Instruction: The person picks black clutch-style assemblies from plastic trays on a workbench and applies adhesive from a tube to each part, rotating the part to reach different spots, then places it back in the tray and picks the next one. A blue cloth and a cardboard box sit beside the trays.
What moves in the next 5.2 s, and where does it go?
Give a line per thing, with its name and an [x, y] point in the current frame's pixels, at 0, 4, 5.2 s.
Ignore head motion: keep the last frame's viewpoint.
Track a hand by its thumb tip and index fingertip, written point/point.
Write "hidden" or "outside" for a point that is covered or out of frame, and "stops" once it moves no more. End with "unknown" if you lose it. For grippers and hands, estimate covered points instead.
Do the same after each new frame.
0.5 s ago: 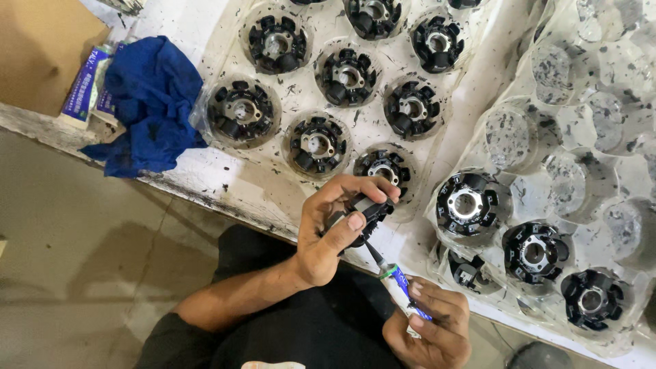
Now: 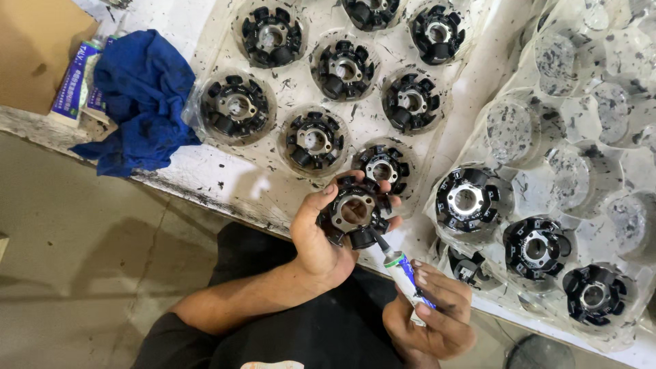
white and blue adhesive tube: [407, 281] [362, 260] [384, 280]
black round clutch-style assembly: hidden outside [336, 221]
left hand: [327, 188]/[359, 177] outside [334, 244]/[358, 198]
right hand: [406, 275]/[436, 302] [364, 284]/[376, 279] [385, 286]/[415, 300]

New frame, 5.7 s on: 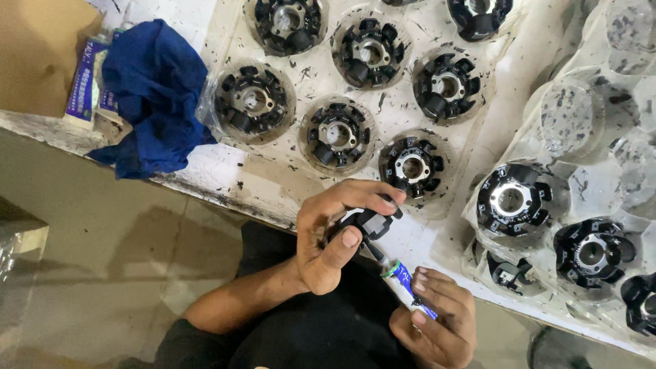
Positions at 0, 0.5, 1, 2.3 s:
white and blue adhesive tube: [404, 287] [404, 287] [405, 289] [420, 295]
black round clutch-style assembly: [361, 224] [358, 217] [349, 215] [359, 225]
left hand: [354, 233]/[383, 204] [348, 217]/[374, 201] [320, 198]/[352, 180] [329, 201]/[367, 195]
right hand: [409, 294]/[420, 307] [399, 297]/[417, 309] [405, 298]/[420, 311] [421, 297]/[447, 320]

